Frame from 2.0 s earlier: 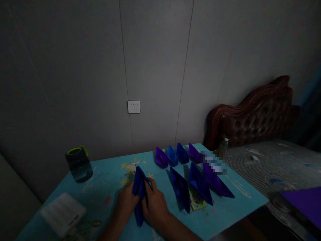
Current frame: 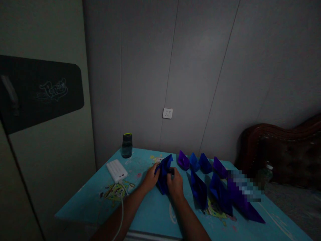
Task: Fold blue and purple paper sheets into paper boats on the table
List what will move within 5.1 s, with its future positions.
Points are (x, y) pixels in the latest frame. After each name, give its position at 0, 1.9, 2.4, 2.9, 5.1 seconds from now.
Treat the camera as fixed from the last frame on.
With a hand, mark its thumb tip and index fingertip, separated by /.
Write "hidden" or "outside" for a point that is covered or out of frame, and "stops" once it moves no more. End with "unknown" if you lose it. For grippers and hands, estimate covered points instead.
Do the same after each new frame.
blue origami paper: (164, 174) (154, 164) (159, 162) (155, 162) (157, 171)
right hand: (170, 174)/(169, 169) (174, 169)/(172, 171) (188, 165)/(184, 170) (166, 173)/(163, 175) (187, 212)/(186, 202)

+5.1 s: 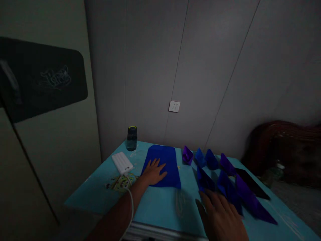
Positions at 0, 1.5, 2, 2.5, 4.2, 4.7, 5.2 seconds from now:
blue origami paper: (162, 165) (160, 159) stops
blue origami paper: (205, 181) (170, 166) (167, 168) (168, 167) (177, 169) (169, 168) (174, 168)
left hand: (168, 173)/(167, 165) (164, 164)/(163, 155) (166, 167)/(166, 162) (166, 165)/(167, 161) (171, 172)/(173, 164) (161, 159)/(164, 155) (164, 163)/(166, 156)
right hand: (196, 209)/(194, 199) (176, 170)/(173, 166) (173, 175)/(169, 166) (175, 174)/(171, 164) (179, 170)/(177, 169) (180, 168)/(175, 168) unknown

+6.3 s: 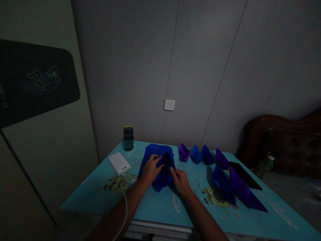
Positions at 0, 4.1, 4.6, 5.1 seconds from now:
blue origami paper: (165, 170) (214, 169) (185, 166) (179, 175)
right hand: (171, 169)/(174, 179) (179, 164)/(176, 160) (176, 165)/(176, 173) (174, 170)/(172, 166)

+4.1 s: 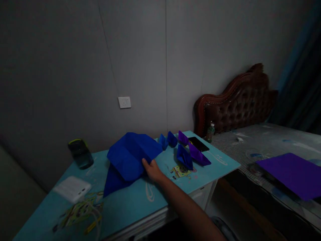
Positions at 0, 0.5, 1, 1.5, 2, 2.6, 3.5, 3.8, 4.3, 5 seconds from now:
blue origami paper: (133, 155) (126, 158) (127, 170) (125, 169) (127, 160) (126, 165) (108, 165) stops
purple paper boat: hidden (150, 143) (150, 143) (150, 143) (150, 143) (150, 143) (140, 142) (124, 153) (127, 161) (134, 165)
right hand: (145, 157)/(143, 154) (144, 160)/(147, 166) (142, 165)/(141, 161) (144, 158)/(141, 167) (140, 167)/(144, 152) (144, 167)/(143, 161) (151, 154)/(151, 152) (140, 163)/(137, 161) (141, 160)/(139, 156) (142, 160)/(143, 158)

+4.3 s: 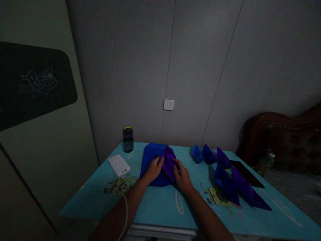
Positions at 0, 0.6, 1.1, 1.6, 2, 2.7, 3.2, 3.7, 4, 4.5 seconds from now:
purple paper boat: (169, 163) (174, 169) (173, 169) (170, 167) (171, 167) (168, 167) (170, 166) (171, 167) (175, 163) (175, 161)
left hand: (164, 158)/(167, 159) (170, 166)/(170, 171) (168, 164)/(166, 171) (164, 160)/(164, 153) (166, 162)/(166, 160) (164, 169)/(165, 162) (167, 169)/(166, 162) (168, 168)/(167, 162) (168, 165)/(167, 161) (165, 162)/(166, 158)
right hand: (175, 165)/(172, 160) (174, 165)/(174, 163) (177, 169)/(176, 170) (174, 165)/(175, 168) (176, 165)/(175, 165) (174, 171)/(172, 171) (175, 170)/(173, 171) (177, 168)/(175, 169) (182, 164)/(180, 163) (182, 163)/(182, 164)

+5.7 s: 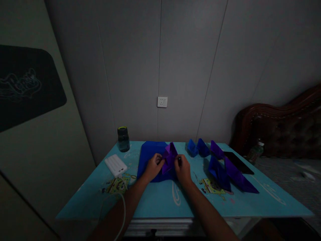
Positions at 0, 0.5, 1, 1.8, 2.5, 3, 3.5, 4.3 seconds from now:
purple paper boat: (170, 159) (173, 155) (171, 153) (172, 153) (170, 153) (168, 153) (169, 157) (164, 152)
left hand: (164, 160)/(162, 158) (170, 170)/(168, 165) (168, 165)/(167, 159) (165, 160)/(166, 162) (158, 156)/(160, 156) (156, 154)/(157, 155) (158, 156)/(159, 157) (146, 150)/(148, 150)
right hand: (177, 160)/(176, 159) (179, 158)/(178, 157) (173, 160)/(176, 150) (173, 160)/(177, 150) (176, 156)/(178, 150) (174, 160)/(174, 153) (171, 163)/(172, 157) (174, 158)/(174, 162)

